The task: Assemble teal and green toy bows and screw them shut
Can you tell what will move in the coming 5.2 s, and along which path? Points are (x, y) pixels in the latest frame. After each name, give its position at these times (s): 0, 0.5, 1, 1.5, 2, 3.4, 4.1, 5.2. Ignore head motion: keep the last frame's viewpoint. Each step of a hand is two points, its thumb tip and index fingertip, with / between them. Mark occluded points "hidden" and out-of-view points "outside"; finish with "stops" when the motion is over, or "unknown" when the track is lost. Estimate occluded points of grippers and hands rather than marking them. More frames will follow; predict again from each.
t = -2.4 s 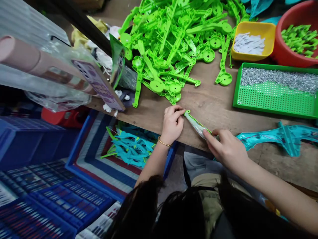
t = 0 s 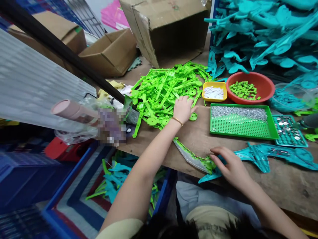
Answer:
left hand: (194, 106)/(191, 102) (166, 88)/(165, 85) (183, 74)/(185, 68) (159, 68)/(161, 69) (146, 78)/(146, 78) (182, 91)/(170, 82) (158, 94)/(154, 95) (167, 85)/(163, 80)
right hand: (212, 156)/(211, 153) (223, 156)/(222, 152) (233, 158)/(232, 153) (225, 157)/(223, 152) (223, 162)/(221, 156) (228, 167)/(225, 158) (229, 166)/(227, 157) (230, 166)/(228, 158)

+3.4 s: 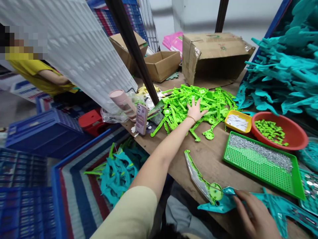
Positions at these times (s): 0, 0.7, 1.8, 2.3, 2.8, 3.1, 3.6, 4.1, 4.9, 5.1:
green bow limb cover half: hidden hidden hidden hidden hidden hidden hidden hidden (213, 169) (204, 177)
left hand: (207, 111)/(199, 100) (185, 106)/(181, 106) (196, 102)/(194, 96) (200, 113)/(197, 110) (194, 95)/(195, 89) (186, 88)/(190, 89) (189, 108)/(195, 104) (189, 126)/(192, 124) (180, 152)/(181, 147) (182, 152)/(183, 151)
right hand: (236, 205)/(235, 194) (237, 204)/(237, 194) (239, 205)/(238, 194) (227, 187)/(225, 178) (231, 152)/(229, 148) (233, 148)/(231, 146) (226, 101)/(230, 100) (220, 97)/(224, 96) (224, 194)/(225, 178) (214, 199)/(216, 184)

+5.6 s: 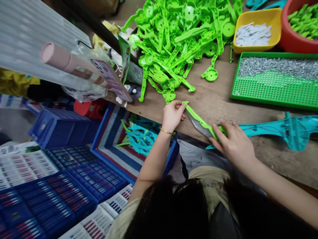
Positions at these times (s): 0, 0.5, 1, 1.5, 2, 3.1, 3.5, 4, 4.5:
translucent plastic blade insert: (199, 127) (206, 130) (203, 130) (203, 130) hidden hidden hidden hidden (210, 133)
green bow limb base half: (204, 125) (212, 129) (207, 122) (206, 120) (203, 111) (195, 123) (192, 125) (206, 118) (214, 123)
green bow limb cover half: (203, 123) (215, 125) (219, 114) (221, 110) (212, 105) (217, 110) (219, 110) (228, 110) (231, 123)
teal bow body shell: (295, 130) (295, 130) (310, 116) (315, 119) outside (309, 131) (300, 127) (306, 125) (314, 132)
left hand: (186, 104)/(185, 104) (198, 108)/(191, 106) (200, 111)/(190, 108) (206, 120)/(197, 114) (195, 106)/(190, 106) (207, 138)/(204, 127) (212, 136)/(210, 130) (203, 119)/(200, 112) (206, 119)/(198, 113)
right hand: (213, 138)/(214, 126) (221, 141)/(222, 129) (207, 131)/(217, 132) (209, 131)/(211, 132) (193, 115)/(196, 122) (215, 137)/(215, 135) (212, 137)/(212, 138) (214, 125)/(220, 127) (219, 125)/(224, 128)

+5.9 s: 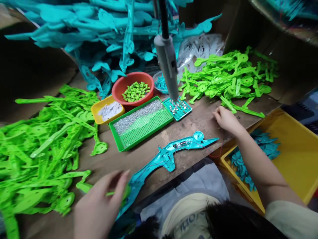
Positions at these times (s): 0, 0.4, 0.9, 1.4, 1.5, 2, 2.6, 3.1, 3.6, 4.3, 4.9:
teal bow body shell: (165, 158) (165, 158) (165, 158) (165, 158) (165, 158) (165, 158) (170, 158) (171, 159) (164, 148) stops
green bow limb half with disc end: hidden hidden (260, 73) (240, 71) stops
green bow limb base half: hidden hidden hidden hidden hidden (205, 75) (207, 120) (209, 124) (208, 124) (210, 120) (210, 118)
thin red wire: hidden hidden hidden (217, 155) (218, 154) (218, 149) hidden hidden hidden (213, 124) (206, 154)
right hand: (215, 113)/(216, 115) (264, 135)/(261, 139) (257, 127)/(255, 125) (243, 131)/(237, 131) (242, 132)/(237, 133) (236, 126)/(231, 127) (214, 142)/(213, 135) (215, 143)/(215, 140) (222, 143)/(220, 139) (218, 125)/(216, 122) (212, 113)/(212, 114)

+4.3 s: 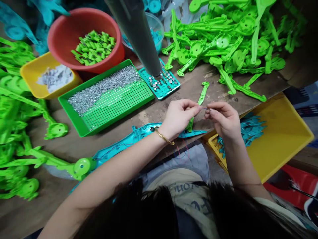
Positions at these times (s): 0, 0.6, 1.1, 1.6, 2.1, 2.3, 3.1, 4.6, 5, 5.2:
thin red wire: (203, 110) (192, 141) (190, 142) (196, 113) (198, 111) (197, 111) (194, 113) (197, 107) stops
left hand: (202, 107)/(201, 110) (199, 105)/(199, 105) (199, 107)/(199, 108) (194, 116)/(189, 112) (197, 108)/(199, 108) (195, 110)/(197, 110) (192, 118)/(193, 114) stops
right hand: (209, 112)/(208, 107) (205, 94)/(204, 94) (205, 100)/(201, 98) (204, 104)/(199, 98) (201, 109)/(197, 107) (202, 111)/(198, 108) (197, 113)/(194, 114) (201, 105)/(198, 105) (202, 111)/(199, 105) (204, 107)/(201, 103)

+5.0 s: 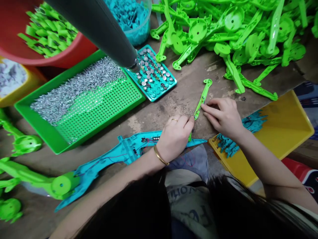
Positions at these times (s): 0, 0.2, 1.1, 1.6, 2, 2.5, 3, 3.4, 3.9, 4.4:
thin red wire: (199, 110) (199, 110) (199, 110) (200, 108) (199, 109) (199, 108) (200, 106) (201, 103) stops
left hand: (190, 126)/(193, 118) (190, 126)/(193, 118) (190, 126)/(194, 119) (190, 126)/(193, 119) (190, 126)/(193, 119) (189, 127)/(193, 120) (192, 126)/(193, 123) (203, 120)/(202, 106) stops
right hand: (205, 114)/(201, 107) (207, 109)/(203, 104) (203, 108)/(202, 106) (207, 108)/(203, 104) (206, 106)/(204, 103) (205, 110)/(199, 107) (201, 104)/(204, 103) (203, 101)/(205, 101) (206, 101)/(204, 102) (206, 100)/(207, 95)

